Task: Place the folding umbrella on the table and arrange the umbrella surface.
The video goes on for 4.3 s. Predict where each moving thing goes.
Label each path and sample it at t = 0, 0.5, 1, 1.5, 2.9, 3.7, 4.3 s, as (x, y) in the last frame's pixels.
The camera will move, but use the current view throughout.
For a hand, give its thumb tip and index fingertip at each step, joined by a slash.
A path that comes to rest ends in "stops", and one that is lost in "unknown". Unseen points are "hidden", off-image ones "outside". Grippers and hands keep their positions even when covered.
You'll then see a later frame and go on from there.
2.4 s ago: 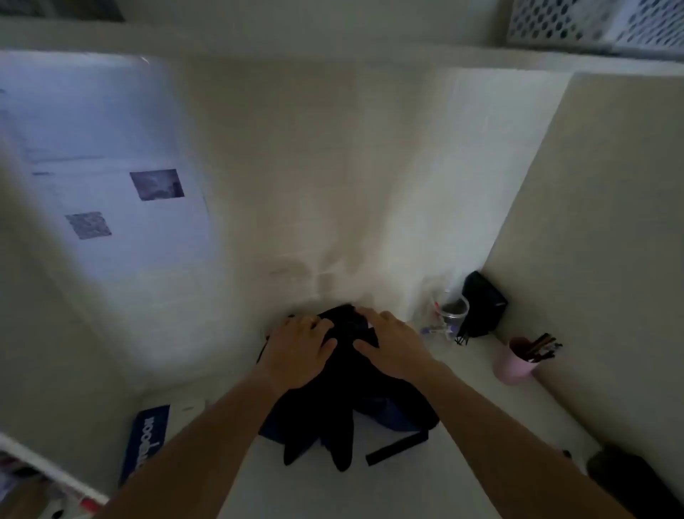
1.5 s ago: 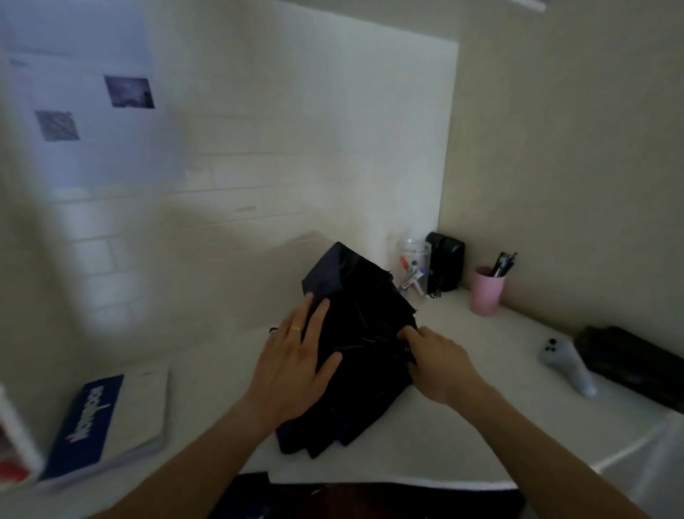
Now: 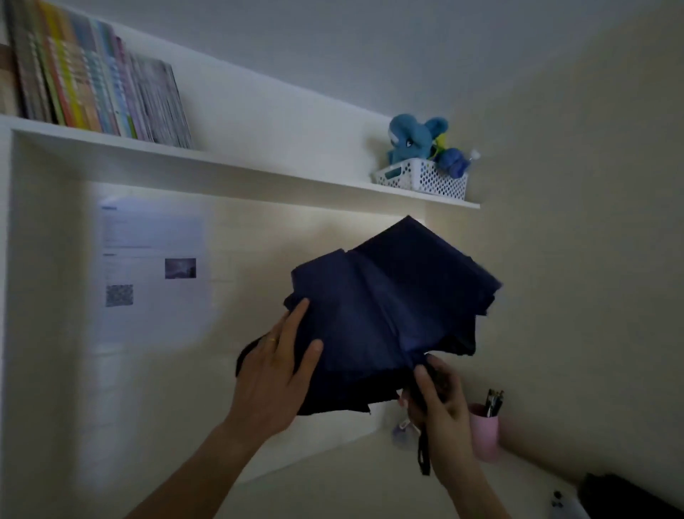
navy blue folding umbrella: (379, 316) (430, 288) (410, 308) (381, 333) (315, 517) (264, 466) (263, 494)
left hand: (315, 340)/(304, 298) (271, 302)/(262, 276) (308, 324)/(312, 320) (318, 378)/(325, 381) (257, 456)/(262, 460) (310, 503)/(307, 502) outside
right hand: (417, 372)/(423, 363) (441, 355)/(423, 364) (437, 372)/(424, 388) (422, 393)/(412, 411) (331, 489)/(363, 492) outside outside

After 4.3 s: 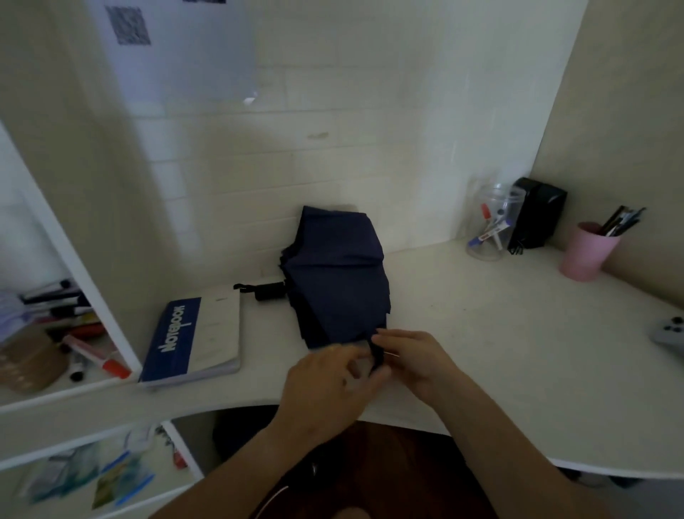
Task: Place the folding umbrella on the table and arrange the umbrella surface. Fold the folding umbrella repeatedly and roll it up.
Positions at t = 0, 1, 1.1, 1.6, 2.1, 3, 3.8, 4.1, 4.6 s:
navy blue folding umbrella: (338, 276) (335, 286) (335, 291) (337, 303) (331, 301) (338, 294) (354, 289) (346, 291) (347, 295)
left hand: (382, 367)/(373, 364) (334, 326)/(314, 282) (346, 359)/(351, 327) (336, 406)/(352, 370) (328, 409)/(344, 378) (307, 303)/(292, 301) (328, 340)/(310, 315) (315, 339)/(281, 311) (332, 362)/(326, 330)
right hand: (372, 342)/(370, 337) (369, 366)/(367, 376) (373, 383)/(368, 391) (374, 490)/(369, 475) (355, 341)/(376, 333) (379, 286)/(396, 268) (412, 291)/(414, 262) (382, 307)/(377, 285) (378, 344)/(382, 340)

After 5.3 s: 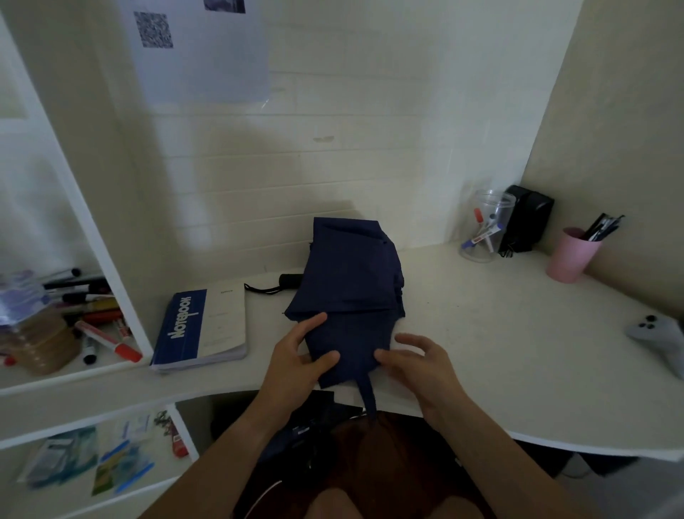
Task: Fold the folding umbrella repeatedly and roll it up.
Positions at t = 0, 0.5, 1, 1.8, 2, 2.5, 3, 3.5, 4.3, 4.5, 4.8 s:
navy blue folding umbrella: (351, 293) (352, 308) (354, 292) (355, 296) stops
left hand: (339, 354)/(328, 314) (315, 361)/(308, 343) (341, 342)/(341, 315) (343, 300)/(340, 301) (337, 295)/(336, 313) (331, 338)/(313, 372) (329, 350)/(314, 365) (335, 334)/(331, 328) (316, 330)/(303, 327) (309, 270)/(302, 280) (324, 275)/(322, 277)
right hand: (376, 354)/(394, 339) (383, 372)/(395, 361) (380, 333)/(377, 317) (393, 308)/(398, 296) (394, 313)/(397, 307) (389, 334)/(396, 328) (394, 341)/(398, 339) (389, 314)/(384, 313) (389, 315)/(392, 297) (387, 272)/(394, 263) (375, 280)/(383, 258)

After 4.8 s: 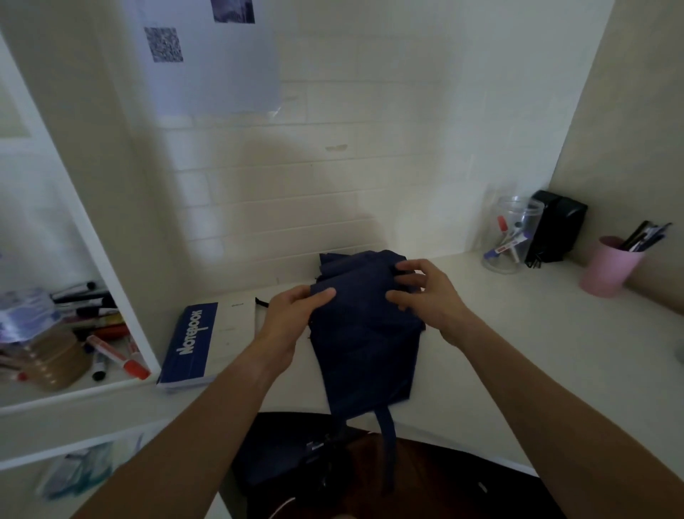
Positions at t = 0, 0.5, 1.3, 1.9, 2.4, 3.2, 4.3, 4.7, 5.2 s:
navy blue folding umbrella: (366, 319) (366, 327) (365, 327) (364, 324) (364, 325) (361, 326) (360, 332) stops
left hand: (334, 292)/(333, 293) (330, 356)/(318, 399) (335, 378)/(321, 407) (349, 371)/(346, 357) (351, 398)/(348, 351) (352, 394)/(345, 350) (318, 335)/(313, 347) (325, 348)/(311, 360) (329, 353)/(315, 360)
right hand: (389, 297)/(397, 273) (409, 372)/(398, 348) (408, 387)/(406, 377) (387, 385)/(377, 349) (400, 343)/(401, 328) (403, 304)/(404, 322) (407, 362)/(408, 360) (410, 362)/(408, 353) (398, 341)/(397, 338)

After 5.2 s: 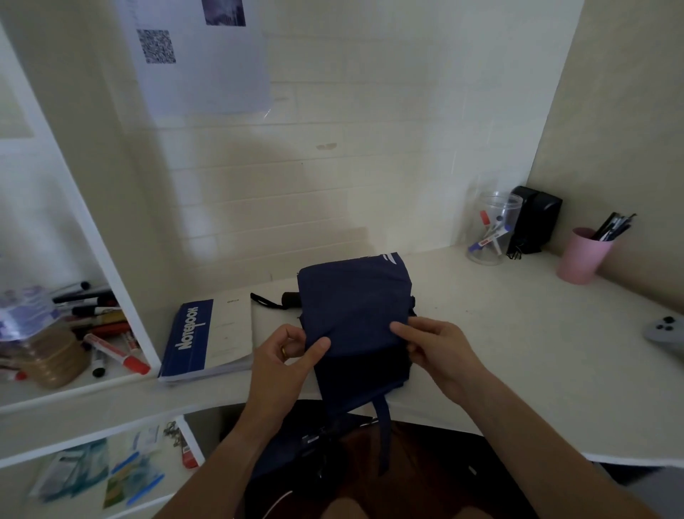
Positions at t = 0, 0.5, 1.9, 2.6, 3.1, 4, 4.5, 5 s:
navy blue folding umbrella: (356, 323) (357, 325) (354, 327) (361, 321) (362, 310) (365, 323) (368, 325) (368, 328)
left hand: (327, 340)/(314, 347) (316, 340)/(321, 356) (337, 397)/(321, 413) (359, 373)/(362, 335) (351, 378)/(353, 336) (319, 299)/(301, 303) (336, 318)/(333, 327) (326, 348)/(330, 354)
right hand: (391, 327)/(390, 325) (405, 334)/(412, 331) (370, 350)/(360, 328) (388, 376)/(384, 331) (401, 298)/(404, 295) (405, 321)/(406, 314) (404, 316)/(403, 320) (412, 345)/(404, 344)

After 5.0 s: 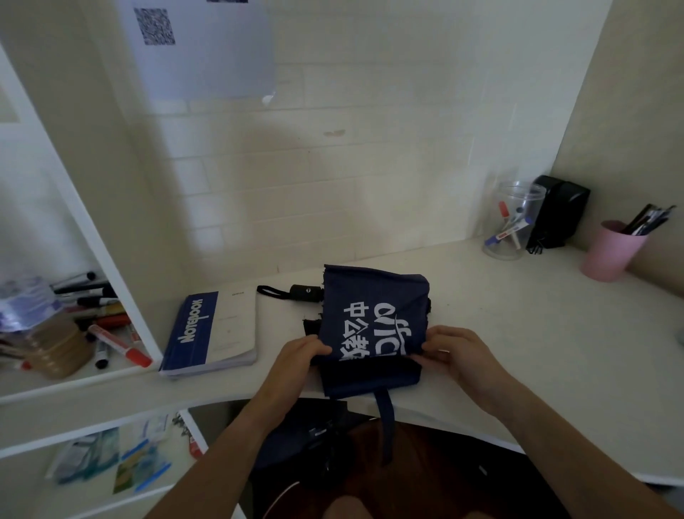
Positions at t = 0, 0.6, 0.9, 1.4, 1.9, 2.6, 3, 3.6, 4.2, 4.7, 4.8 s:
left hand: (329, 346)/(333, 352) (332, 350)/(326, 377) (331, 353)/(312, 368) (337, 366)/(319, 374) (330, 364)/(320, 336) (364, 384)/(379, 352) (362, 384)/(376, 352) (363, 385)/(377, 353) (363, 379)/(322, 325) (332, 336)/(314, 316) (331, 349)/(330, 333)
right hand: (420, 345)/(412, 344) (413, 361)/(425, 372) (416, 352)/(420, 368) (408, 340)/(409, 327) (394, 382)/(382, 344) (392, 294)/(394, 289) (400, 276)/(403, 254) (396, 336)/(395, 295) (401, 350)/(391, 328) (404, 379)/(396, 377) (410, 376)/(402, 375)

